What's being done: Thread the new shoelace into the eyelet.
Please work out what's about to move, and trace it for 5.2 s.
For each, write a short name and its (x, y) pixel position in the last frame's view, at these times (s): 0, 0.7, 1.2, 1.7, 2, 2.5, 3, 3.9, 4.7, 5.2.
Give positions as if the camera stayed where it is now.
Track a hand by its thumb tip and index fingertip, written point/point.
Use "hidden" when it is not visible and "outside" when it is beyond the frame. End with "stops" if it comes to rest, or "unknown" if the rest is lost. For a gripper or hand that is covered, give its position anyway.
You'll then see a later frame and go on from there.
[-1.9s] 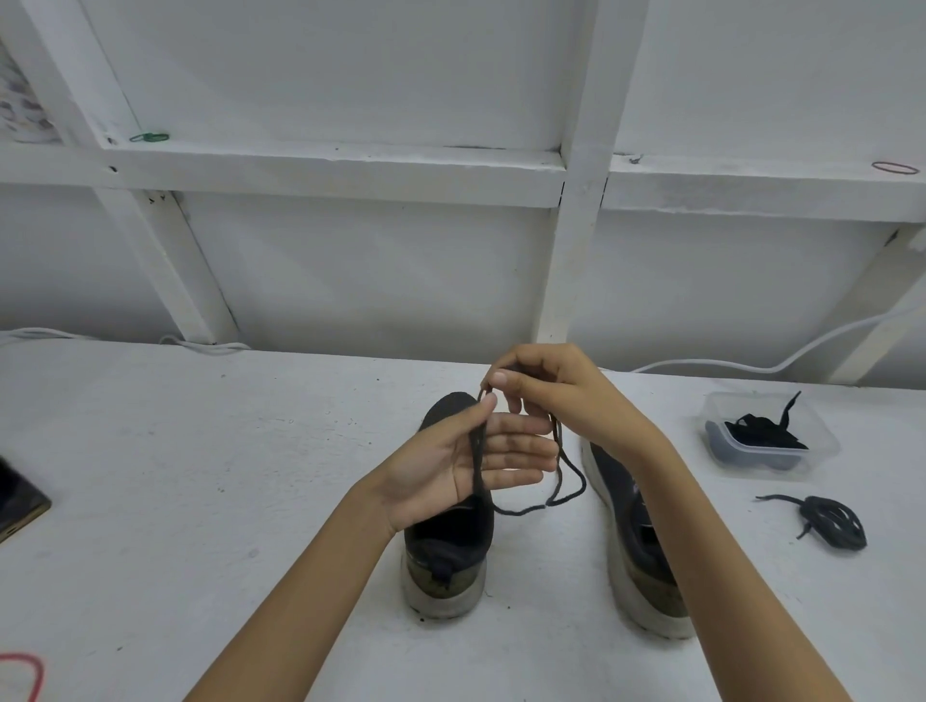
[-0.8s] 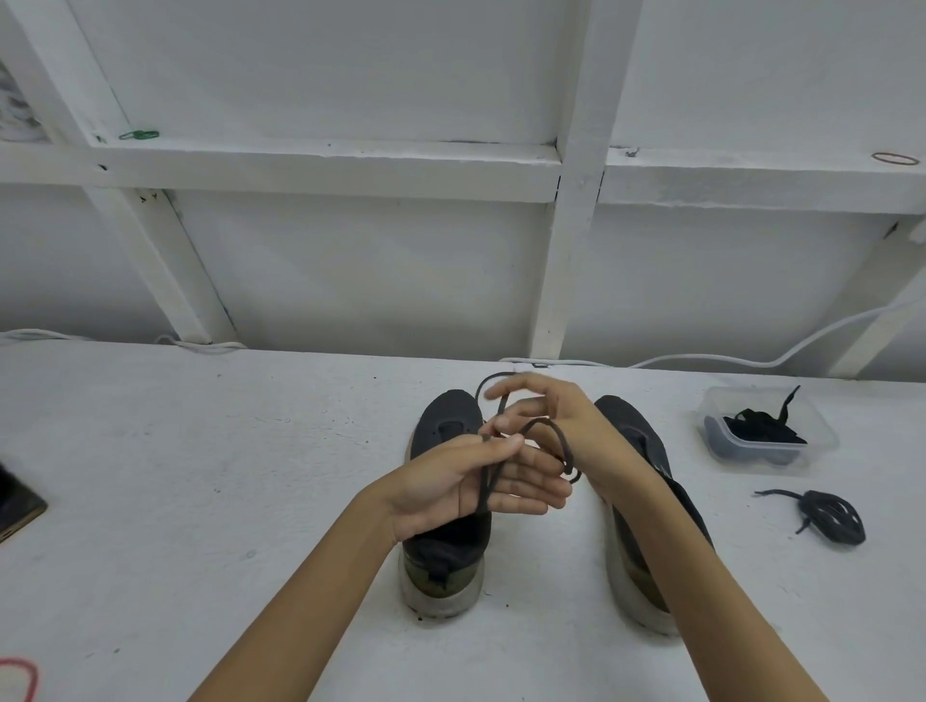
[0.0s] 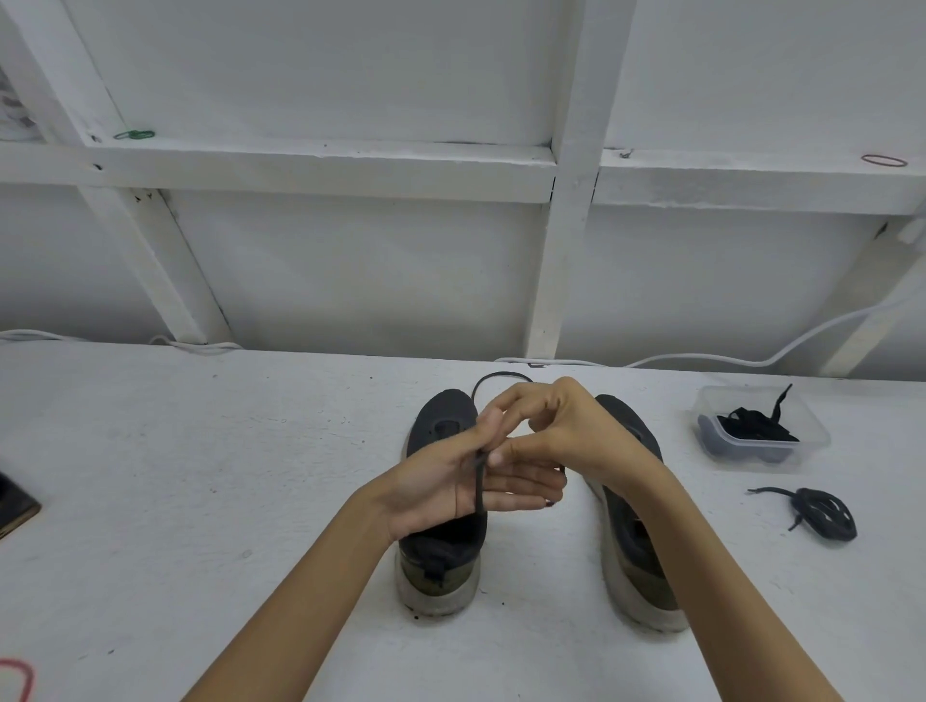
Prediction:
dark grey round shoelace: (480, 470) (471, 459) (438, 399) (435, 404) (468, 437) (500, 452) (499, 454) (510, 460) (518, 467) (469, 407)
left hand: (508, 403)/(560, 439) (498, 403)/(549, 416) (442, 328)/(483, 313) (448, 344)/(477, 338) (492, 403)/(524, 404) (519, 402)/(572, 434) (496, 392)/(570, 432) (534, 471)/(583, 447) (555, 496)/(599, 464) (506, 404)/(538, 368)
right hand: (487, 459)/(487, 447) (513, 446)/(515, 434) (496, 525)/(515, 517) (492, 540)/(489, 542) (511, 428)/(509, 451) (506, 358)/(502, 382) (505, 359)/(496, 380) (519, 364)/(507, 382) (499, 381)/(488, 396) (475, 479)/(472, 514)

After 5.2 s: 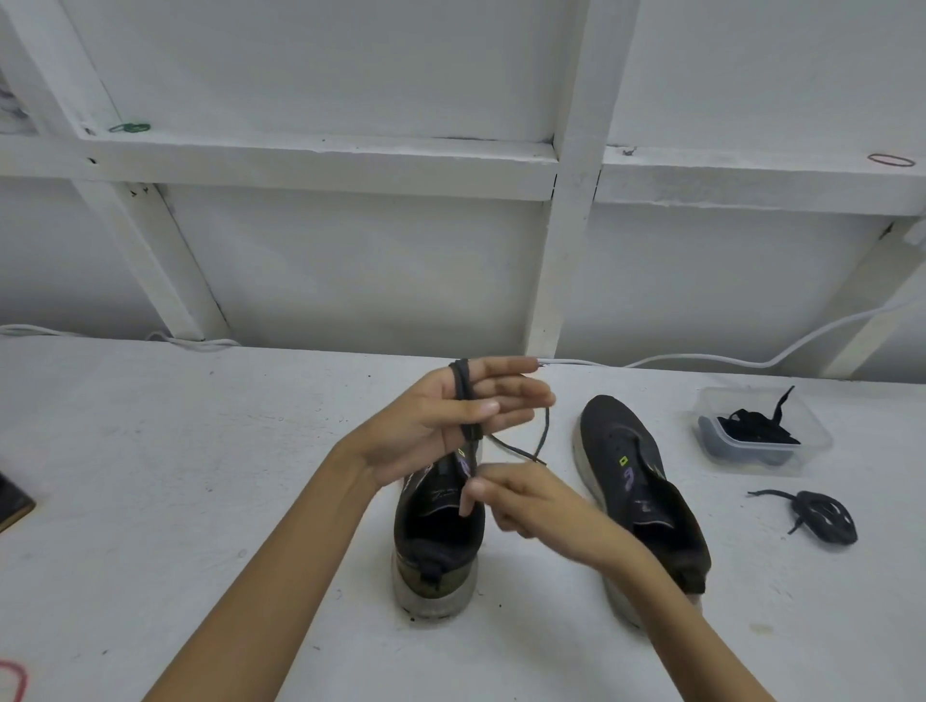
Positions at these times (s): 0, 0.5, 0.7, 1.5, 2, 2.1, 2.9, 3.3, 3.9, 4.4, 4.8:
dark grey round shoelace: (467, 408) (472, 437) (474, 447) (467, 438) (485, 465) (483, 466) (484, 472) (473, 432) (488, 471) (474, 427) (481, 430)
left hand: (504, 407)/(538, 370) (510, 427)/(543, 421) (487, 381)/(550, 405) (505, 420)/(540, 405) (492, 400)/(567, 459) (484, 402)/(558, 455) (515, 428)/(562, 465) (520, 457)/(546, 442) (516, 418)/(567, 452) (510, 433)/(546, 421) (521, 429)/(548, 429)
right hand: (472, 482)/(470, 516) (495, 424)/(504, 450) (489, 426)/(504, 438) (465, 514)/(454, 526) (494, 377)/(498, 407) (486, 381)/(490, 408) (499, 428)/(509, 449) (485, 461)/(467, 471) (505, 431)/(512, 452) (484, 459)/(482, 485) (491, 481)/(485, 485)

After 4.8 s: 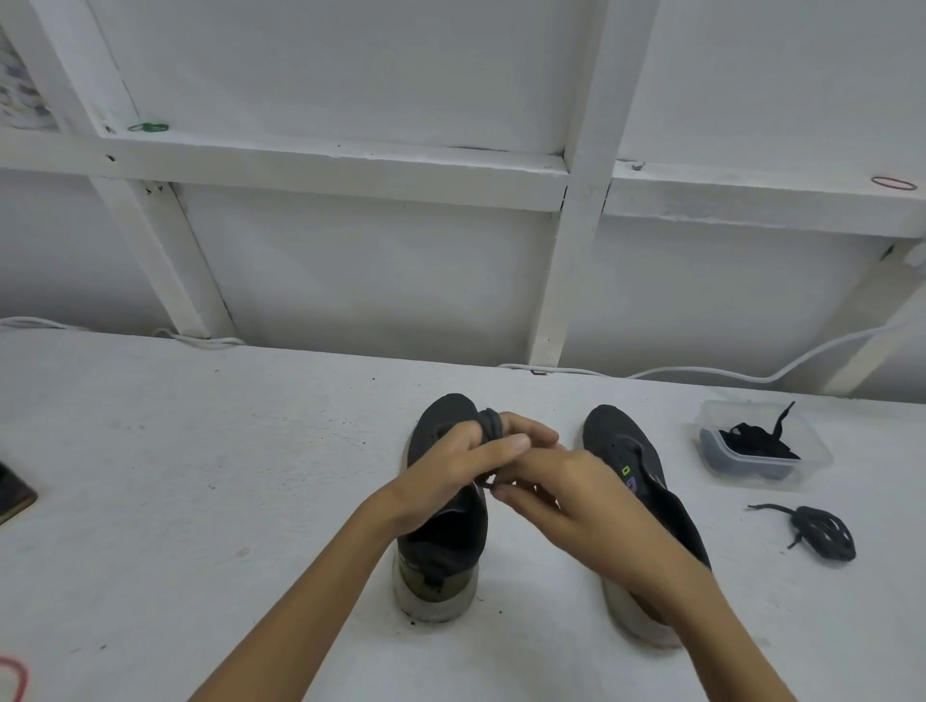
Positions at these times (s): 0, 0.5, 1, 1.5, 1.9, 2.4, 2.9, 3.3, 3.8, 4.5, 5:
dark grey round shoelace: (489, 434) (485, 464) (481, 458) (473, 447) (456, 433) (477, 497) (593, 485) (686, 475) (757, 512) (737, 520) (732, 506)
flat black shoelace: (768, 443) (768, 443) (768, 443) (768, 443) (768, 443) (768, 443) (768, 443) (768, 443) (768, 443) (768, 443) (749, 461)
left hand: (529, 435)/(555, 436) (496, 413)/(546, 424) (487, 407)/(539, 416) (469, 398)/(532, 422) (452, 382)/(514, 409) (503, 432)/(511, 536) (560, 432)/(518, 496) (711, 422)/(689, 460) (744, 492)/(756, 501) (739, 470)/(739, 472) (730, 436)/(731, 437)
right hand: (499, 486)/(491, 489) (493, 458)/(529, 449) (490, 452)/(496, 432) (462, 470)/(458, 454) (487, 468)/(475, 441) (499, 471)/(477, 479) (533, 453)/(532, 460) (716, 458)/(695, 429) (770, 497)/(777, 491) (756, 504)/(766, 490) (762, 448)/(754, 442)

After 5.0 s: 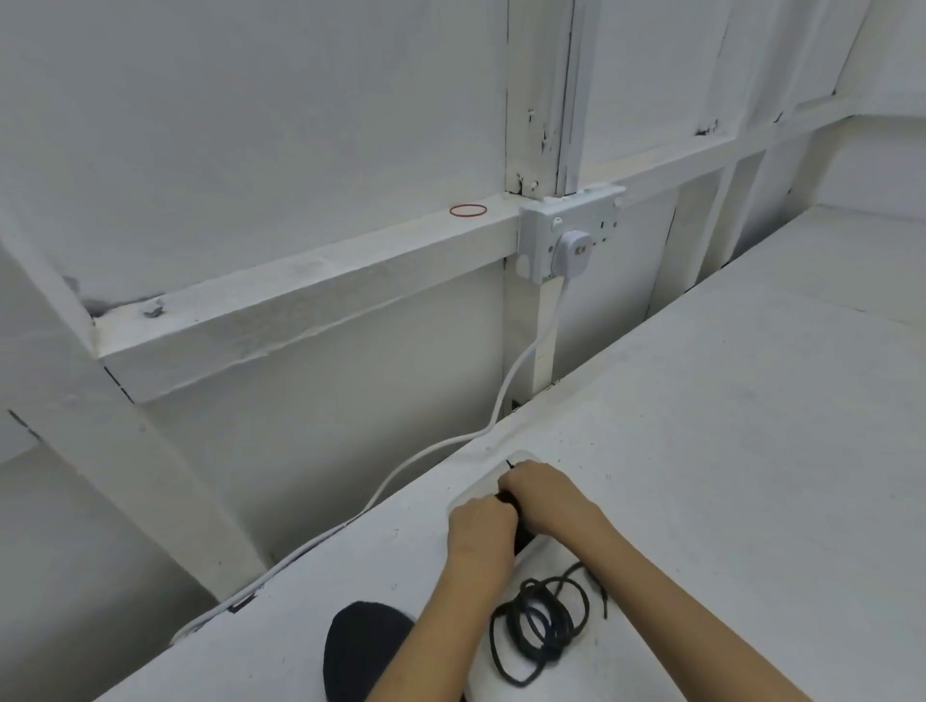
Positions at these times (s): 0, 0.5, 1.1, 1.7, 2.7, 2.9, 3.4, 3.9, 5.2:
flat black shoelace: (521, 524) (510, 469) (223, 666) outside outside (174, 684) outside outside (286, 536)
bundled black shoelace: (508, 507) (490, 514) (150, 694) outside outside stops
left hand: (490, 528)/(493, 520) (460, 490)/(469, 483) (108, 701)/(111, 684) outside/(144, 684) outside outside outside outside outside/(30, 590)
right hand: (523, 503)/(514, 497) (531, 474)/(524, 475) (249, 657)/(233, 647) (240, 697)/(217, 691) (323, 479)/(334, 494) (311, 396)/(307, 411) outside (315, 587)/(299, 615) (453, 480)/(445, 482)

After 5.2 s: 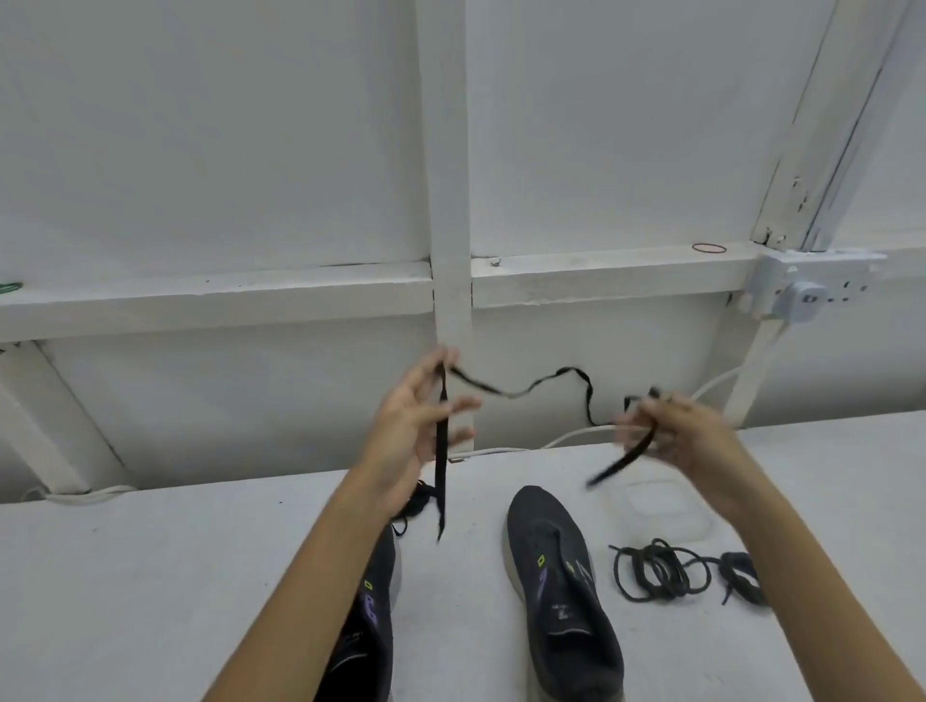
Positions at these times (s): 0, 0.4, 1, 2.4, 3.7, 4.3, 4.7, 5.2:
flat black shoelace: (543, 381) (537, 450) (537, 443) (544, 457) (547, 456) (547, 454) (547, 451) (534, 447)
left hand: (453, 406)/(448, 352) (489, 501)/(487, 467) (465, 488)/(455, 459) (586, 565)/(570, 538) (564, 589)/(571, 580) (556, 609)/(569, 590) (510, 569)/(517, 559) (513, 568)/(520, 558)
right hand: (638, 403)/(630, 407) (565, 484)/(557, 455) (561, 538)/(560, 554) (593, 457)/(591, 460) (591, 590)/(595, 590) (579, 563)/(575, 559) (578, 559)/(576, 550) (573, 561)/(565, 559)

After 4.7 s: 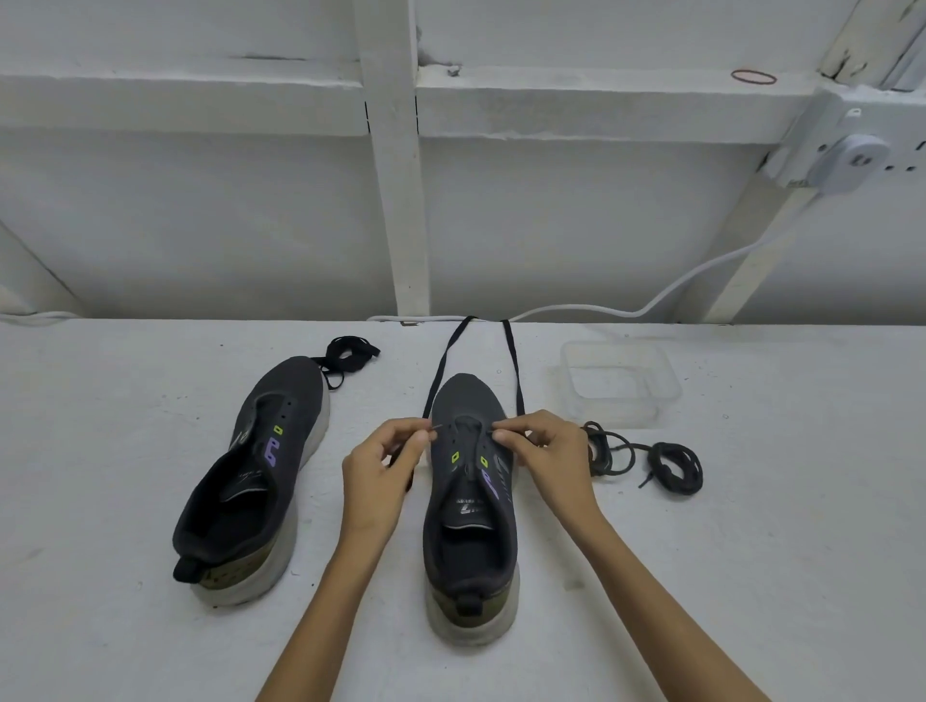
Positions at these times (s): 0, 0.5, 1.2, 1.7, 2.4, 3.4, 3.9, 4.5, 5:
left hand: (421, 432)/(430, 424) (429, 431)/(437, 423) (429, 427)/(437, 422) (440, 422)/(445, 419) (457, 436)/(452, 414) (471, 432)/(473, 420) (479, 427)/(475, 426) (483, 427)/(477, 419) (454, 411)/(457, 417)
right hand: (499, 432)/(495, 423) (494, 432)/(487, 429) (458, 433)/(453, 428) (452, 427)/(446, 417) (453, 433)/(461, 431) (491, 439)/(485, 432) (478, 441)/(485, 435) (482, 439)/(484, 425) (484, 435)/(485, 427)

